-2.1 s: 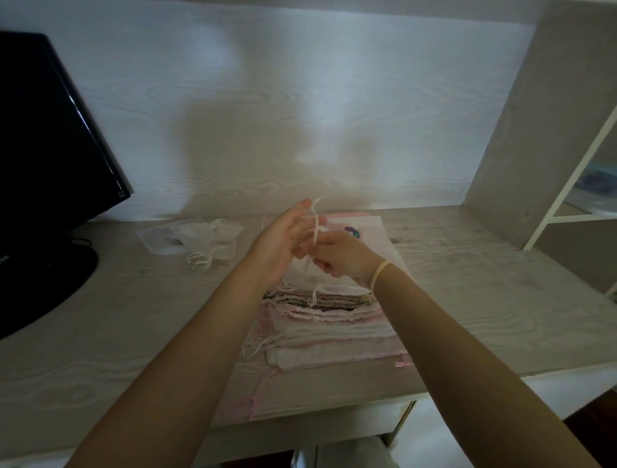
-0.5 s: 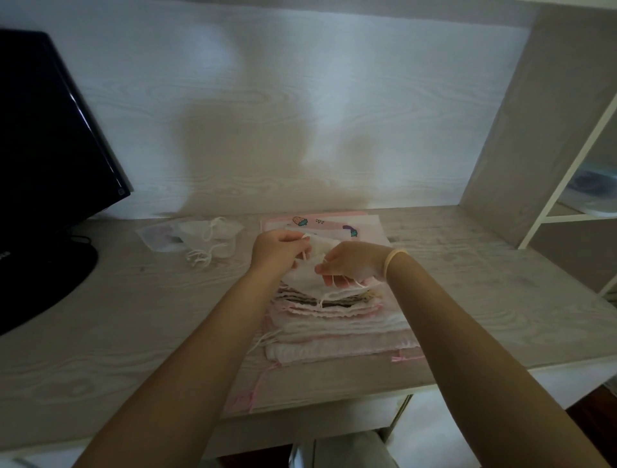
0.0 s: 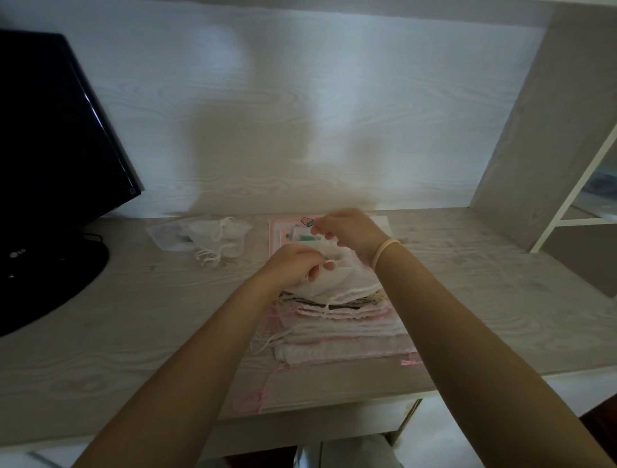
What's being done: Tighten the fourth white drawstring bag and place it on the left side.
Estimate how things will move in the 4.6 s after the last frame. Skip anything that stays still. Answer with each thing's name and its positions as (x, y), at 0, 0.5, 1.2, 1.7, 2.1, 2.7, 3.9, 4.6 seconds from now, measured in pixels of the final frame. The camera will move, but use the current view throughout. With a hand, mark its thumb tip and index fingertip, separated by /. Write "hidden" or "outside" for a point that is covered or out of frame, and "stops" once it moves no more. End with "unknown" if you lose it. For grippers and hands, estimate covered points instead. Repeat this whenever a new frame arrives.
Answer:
left hand: (323, 259)/(325, 276) (318, 253)/(323, 267) (313, 250)/(317, 254) (313, 253)/(316, 255) (313, 257)/(315, 247) (308, 255)/(317, 253) (317, 256)/(315, 245) (313, 254)/(315, 247)
right hand: (316, 218)/(311, 231) (318, 250)/(310, 244) (331, 255)/(325, 261) (322, 260)/(320, 272) (327, 277)/(330, 285) (318, 272)/(326, 282) (328, 244)/(323, 249) (322, 263)/(311, 259)

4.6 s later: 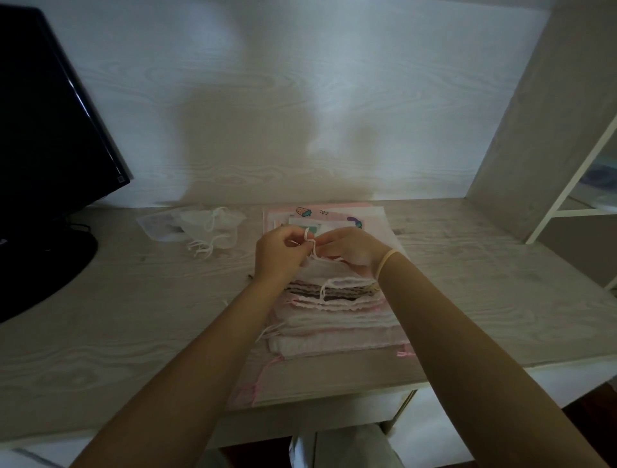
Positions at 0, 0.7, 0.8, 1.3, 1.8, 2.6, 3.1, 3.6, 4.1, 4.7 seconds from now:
plain white drawstring bag: (330, 262) (330, 254) (329, 256) (322, 255) (319, 256) (324, 259) (323, 257) (325, 257) (339, 253) (327, 258)
left hand: (309, 245)/(311, 237) (311, 244)/(310, 242) (312, 244)/(311, 245) (295, 244)/(297, 246) (298, 243)/(299, 249) (316, 262)/(315, 249) (315, 239)/(318, 252) (321, 238)/(322, 242) (325, 242)/(324, 255) (310, 243)/(315, 250)
right hand: (318, 254)/(307, 249) (340, 217)/(327, 220) (334, 215)/(322, 214) (325, 231)/(327, 245) (319, 253)/(324, 253) (321, 253)/(324, 253) (322, 256)/(328, 259) (328, 251)/(325, 257) (326, 205)/(317, 200) (329, 246)/(328, 248)

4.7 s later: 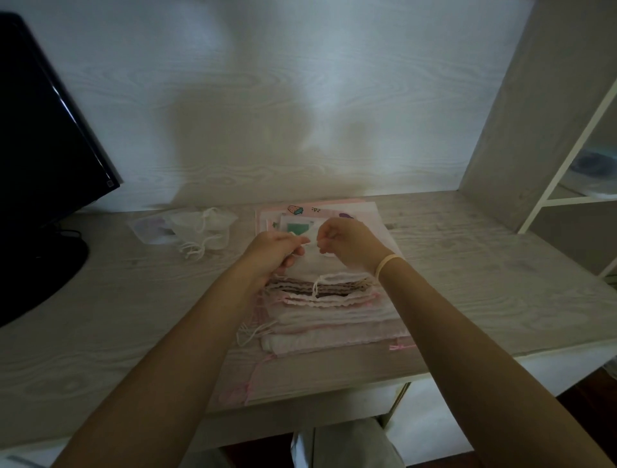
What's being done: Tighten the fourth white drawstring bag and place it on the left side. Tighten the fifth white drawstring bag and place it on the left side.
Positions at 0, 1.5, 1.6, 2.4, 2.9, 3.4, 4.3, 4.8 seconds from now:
plain white drawstring bag: (318, 255) (315, 259) (315, 260) (315, 256) (316, 253) (309, 216) (198, 224) (198, 224)
white drawstring bag with label: (333, 274) (333, 274) (333, 274) (333, 274) (333, 274) (333, 274) (289, 258) (321, 254)
left hand: (300, 240)/(306, 248) (303, 246)/(299, 250) (303, 247)/(298, 248) (305, 240)/(304, 249) (292, 249)/(288, 245) (281, 210)/(276, 224) (283, 240)/(278, 249) (282, 257)/(283, 246)
right hand: (320, 243)/(319, 245) (311, 240)/(310, 250) (310, 247)/(310, 260) (313, 246)/(308, 246) (326, 235)/(326, 240) (326, 225)/(339, 190) (296, 245)/(308, 255) (348, 267)/(359, 257)

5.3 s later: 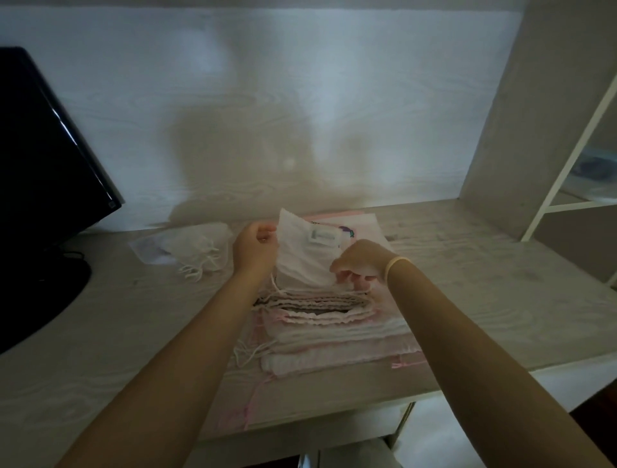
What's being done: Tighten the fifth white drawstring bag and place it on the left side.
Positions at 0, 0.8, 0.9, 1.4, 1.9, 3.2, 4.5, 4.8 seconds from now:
left hand: (269, 237)/(275, 229) (266, 269)/(269, 268) (259, 263)/(261, 261) (252, 260)/(257, 280) (254, 266)/(246, 286) (265, 256)/(259, 269) (305, 264)/(306, 272) (288, 248)/(295, 251)
right hand: (334, 269)/(340, 280) (335, 253)/(331, 249) (344, 248)/(338, 252) (368, 263)/(350, 261) (359, 269)/(351, 268) (339, 239)/(341, 244) (331, 229)/(335, 215) (311, 281)/(330, 278)

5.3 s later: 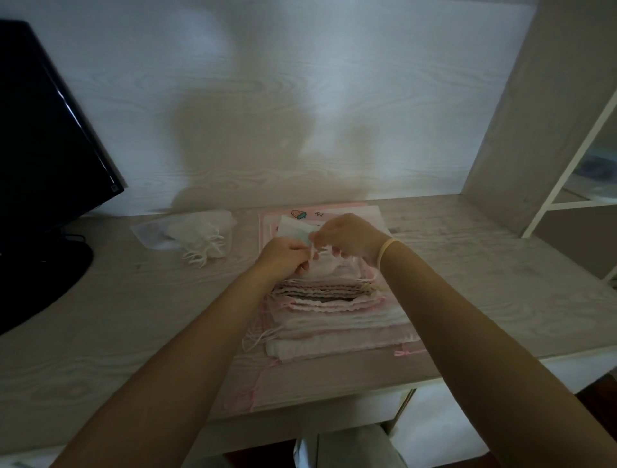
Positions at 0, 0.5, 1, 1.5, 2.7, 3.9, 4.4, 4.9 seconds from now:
left hand: (308, 254)/(314, 262) (309, 246)/(315, 258) (307, 246)/(308, 253) (312, 251)/(316, 246) (311, 245)/(312, 245) (247, 241)/(227, 220) (304, 256)/(302, 252) (300, 241)/(306, 252)
right hand: (314, 236)/(319, 241) (321, 229)/(306, 218) (314, 241)/(312, 246) (301, 255)/(313, 257) (310, 251)/(315, 254) (310, 273)/(315, 266) (311, 258)/(314, 257) (311, 261)/(322, 259)

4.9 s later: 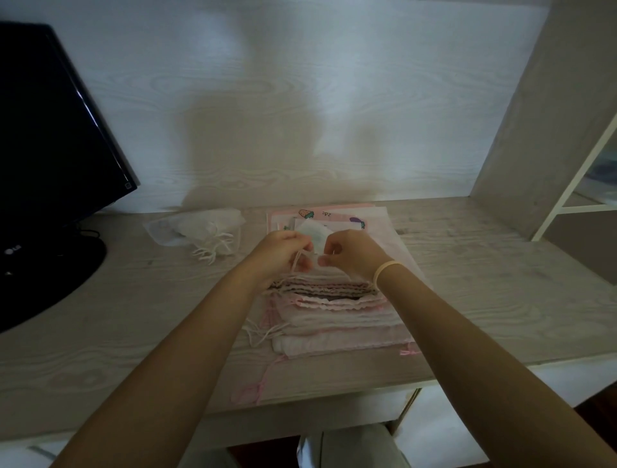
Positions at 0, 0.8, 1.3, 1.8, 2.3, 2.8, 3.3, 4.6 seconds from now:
white drawstring bag with label: (316, 244) (325, 249) (318, 247) (316, 247) (315, 250) (316, 256) stops
left hand: (308, 239)/(313, 251) (324, 252)/(323, 259) (310, 248)/(315, 258) (305, 247)/(313, 256) (312, 248)/(302, 250) (312, 254)/(310, 243) (317, 248)/(313, 248) (307, 249)/(303, 251)
right hand: (318, 259)/(329, 258) (321, 225)/(325, 244) (316, 255)/(312, 249) (325, 254)/(324, 253) (316, 259)/(320, 251) (314, 246)/(312, 241) (322, 242)/(314, 241) (328, 252)/(325, 249)

